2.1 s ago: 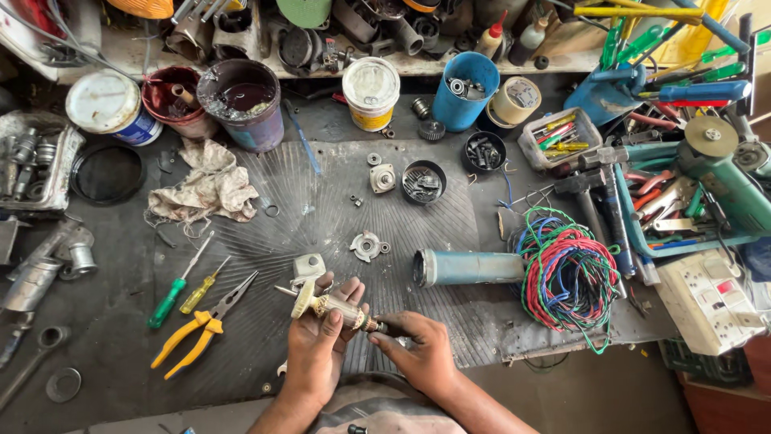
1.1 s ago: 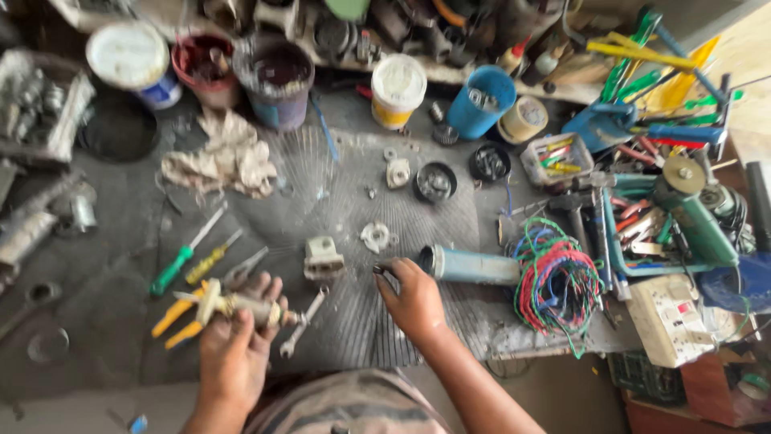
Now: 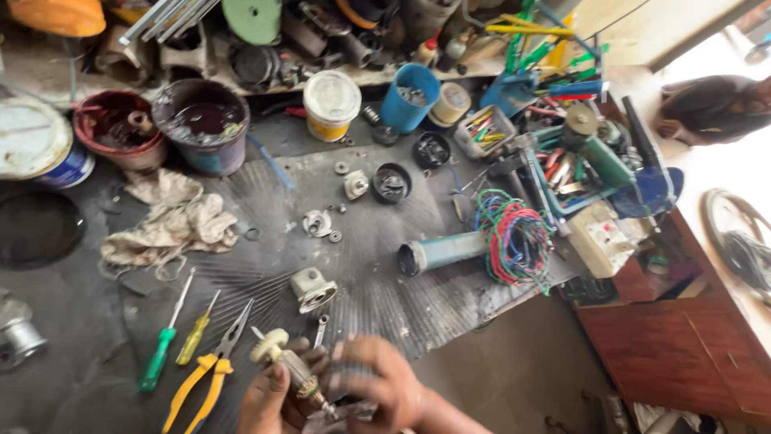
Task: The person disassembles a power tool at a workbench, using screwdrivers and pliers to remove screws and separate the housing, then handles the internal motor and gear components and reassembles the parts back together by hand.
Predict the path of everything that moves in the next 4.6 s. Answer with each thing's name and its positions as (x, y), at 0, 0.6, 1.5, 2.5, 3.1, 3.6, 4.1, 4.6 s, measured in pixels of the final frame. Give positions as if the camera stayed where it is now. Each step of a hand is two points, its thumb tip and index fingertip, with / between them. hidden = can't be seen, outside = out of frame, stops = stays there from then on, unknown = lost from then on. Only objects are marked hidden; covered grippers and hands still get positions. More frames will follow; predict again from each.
motor armature with cream fan: (295, 371) (388, 358) (422, 321) (407, 312) (406, 309) (406, 309) (404, 316) (401, 325)
metal bearing puller: hidden hidden hidden hidden hidden (598, 168) (344, 339) (346, 359)
left hand: (279, 354)/(303, 336) (373, 351)/(383, 325) (401, 357)/(382, 336) (373, 315)/(364, 306) (366, 346)/(364, 326) (380, 354)/(375, 342) (357, 340)/(367, 323) (353, 372)/(346, 347)
right hand: (351, 400)/(340, 378) (404, 368)/(403, 354) (410, 343)/(416, 309) (559, 133)/(568, 126) (531, 107)/(544, 104) (590, 157)/(595, 153) (418, 300)/(416, 291) (396, 344)/(394, 326)

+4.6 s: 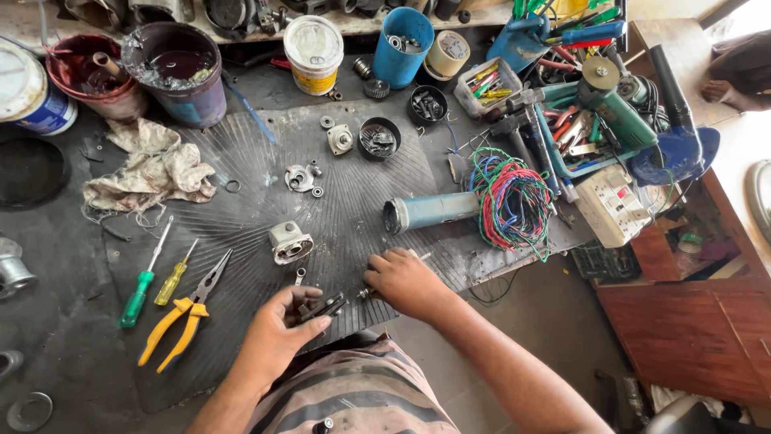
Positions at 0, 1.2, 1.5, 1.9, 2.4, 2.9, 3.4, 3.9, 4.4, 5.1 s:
motor armature with cream fan: (385, 282) (367, 289) (367, 293) (365, 293) (365, 290) (363, 291) (355, 290) hidden hidden hidden
metal bearing puller: (320, 309) (353, 277) (354, 277) (350, 278) (351, 275) (351, 274) (353, 277) (346, 278) (343, 284) (338, 289)
left hand: (325, 321)/(321, 298) (358, 283)/(340, 238) (354, 281)/(338, 235) (349, 282)/(332, 235) (351, 279)/(332, 234) (351, 278)/(335, 234) (356, 277)/(346, 229) (348, 293)/(318, 243) (354, 325)/(342, 308) (345, 306)/(314, 286)
right hand: (374, 299)/(373, 281) (367, 319)/(354, 265) (366, 321)/(352, 263) (361, 320)/(348, 258) (363, 314)/(349, 256) (362, 314)/(348, 257) (354, 307)/(359, 277) (358, 302)/(364, 277) (354, 304)/(368, 281) (356, 308)/(368, 287)

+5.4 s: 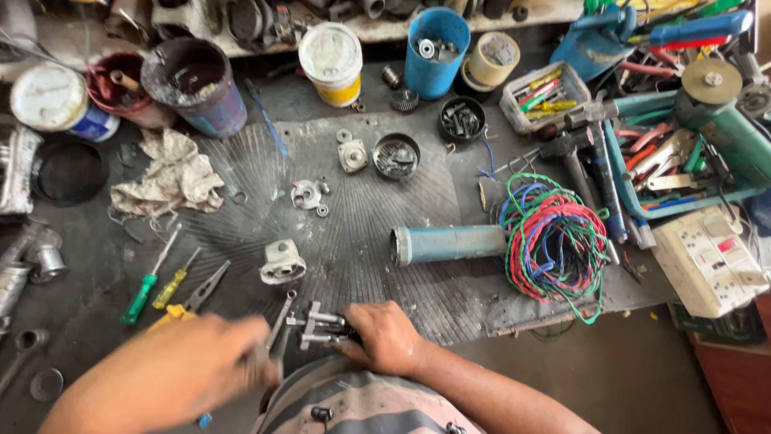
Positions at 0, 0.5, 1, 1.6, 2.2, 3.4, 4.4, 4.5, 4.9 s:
left hand: (282, 382)/(277, 355) (284, 383)/(288, 341) (317, 334)/(304, 284) (327, 326)/(319, 305) (336, 346)/(334, 282) (306, 329)/(310, 315) (298, 348)/(312, 319) (291, 351)/(304, 329) (299, 342)/(293, 311)
right hand: (338, 349)/(351, 324) (336, 350)/(353, 328) (341, 352)/(340, 319) (331, 354)/(336, 305) (341, 352)/(347, 323) (340, 348)/(350, 324) (337, 351)/(354, 332) stops

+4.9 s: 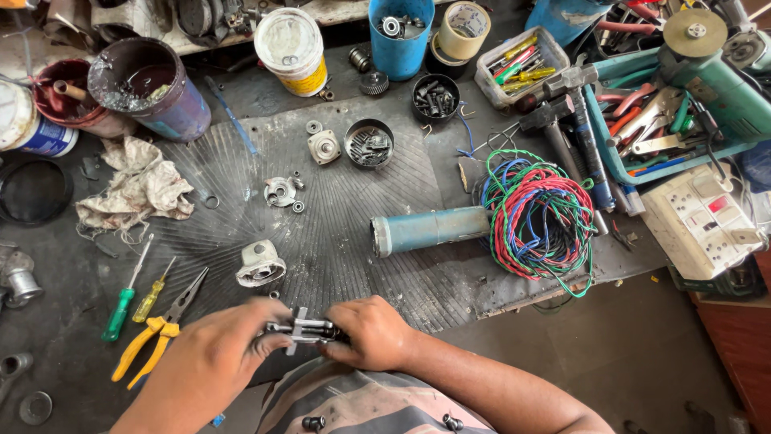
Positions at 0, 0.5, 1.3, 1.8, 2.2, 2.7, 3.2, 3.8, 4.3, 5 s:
metal bearing puller: (306, 330) (300, 339) (305, 335) (312, 332) (306, 333) (300, 328) (310, 332) (308, 331) (322, 333) (326, 310)
left hand: (278, 344)/(269, 314) (287, 375)/(272, 327) (267, 373)/(278, 300) (294, 341)/(294, 316) (293, 331)/(281, 320) (274, 328)/(248, 271) (265, 370)/(255, 365) (271, 363)/(256, 353) (286, 362)/(323, 327) (248, 315)/(286, 302)
right hand: (327, 352)/(338, 330) (321, 356)/(336, 334) (322, 356)/(342, 334) (325, 351)/(340, 330) (323, 351)/(340, 331) (319, 351)/(335, 330) (324, 353)/(341, 331) (328, 350)/(345, 330) (330, 351)/(344, 330) (324, 330)/(342, 317)

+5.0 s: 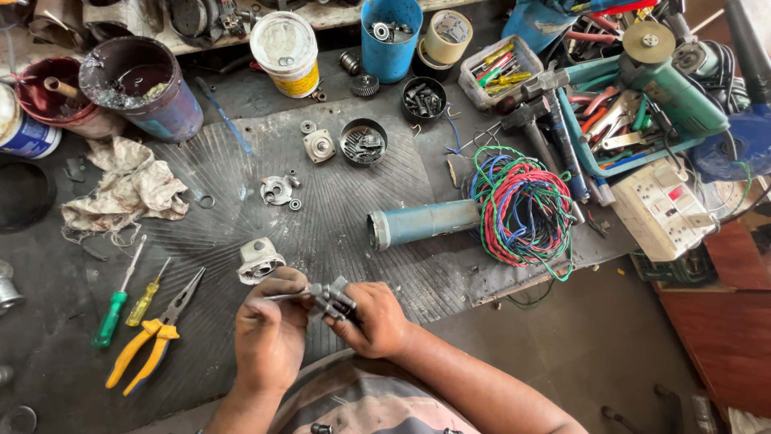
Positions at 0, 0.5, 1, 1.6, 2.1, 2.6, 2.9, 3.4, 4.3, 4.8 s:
motor armature with cream fan: (357, 316) (326, 321) (296, 327) (284, 345) (252, 352) (257, 343) (240, 304) (233, 295) (232, 312) (239, 346)
metal bearing puller: (331, 300) (299, 310) (263, 320) (259, 318) (294, 380) (339, 349) (349, 313) (338, 294) (342, 295) (352, 330)
left hand: (259, 305)/(293, 292) (280, 363)/(264, 366) (272, 354)/(222, 301) (301, 310)/(281, 330) (329, 379)/(319, 362) (343, 358)/(338, 345) (325, 309)/(321, 310) (317, 288)/(315, 289) (330, 306)/(317, 293) (338, 338)/(326, 322)
right hand: (329, 321)/(345, 307) (311, 366)/(308, 338) (281, 339)/(296, 323) (322, 360)/(323, 324) outside/(288, 407) (369, 385)/(354, 349) (367, 279)/(368, 277) (347, 309)/(354, 307) (385, 302)/(359, 287) (392, 280)/(348, 277)

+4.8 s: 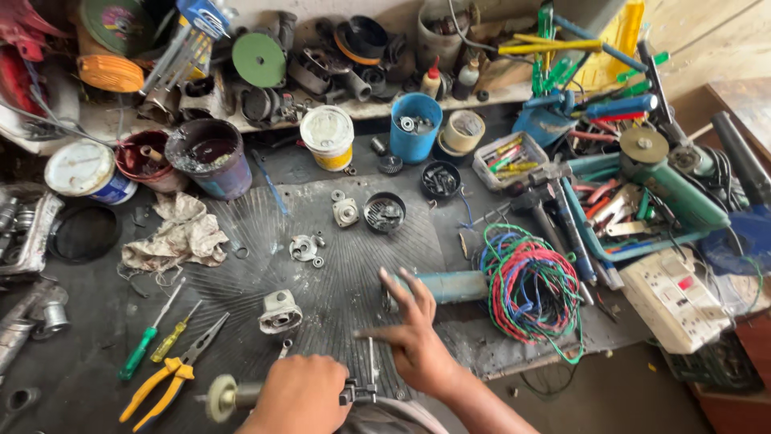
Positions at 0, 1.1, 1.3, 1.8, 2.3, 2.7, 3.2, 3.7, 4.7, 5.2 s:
motor armature with cream fan: (249, 394) (252, 405) (287, 392) (356, 349) (372, 344) (371, 339) (309, 325) (274, 233) stops
metal bearing puller: (357, 392) (350, 384) (367, 379) (301, 253) (246, 285) (231, 341) stops
blue cylindrical motor housing: (441, 287) (441, 287) (441, 287) (441, 287) (441, 287) (441, 287) (441, 287) (441, 287) (400, 342) (387, 362)
left hand: (343, 399)/(333, 381) (345, 405)/(337, 380) (367, 391)/(357, 376) (319, 257)/(321, 259) (263, 293)/(254, 267) (234, 355)/(224, 336) (311, 321)/(325, 314) (277, 246)/(268, 226) (371, 403)/(381, 352) (345, 398)/(355, 384)
right hand: (400, 344)/(359, 336) (394, 378)/(375, 380) (399, 356)/(364, 353) (348, 350)/(347, 321) (363, 343)/(353, 316) (369, 343)/(361, 303) (369, 345)/(364, 277) (411, 316)/(413, 278) (371, 358)/(389, 312) (369, 378)/(374, 337)

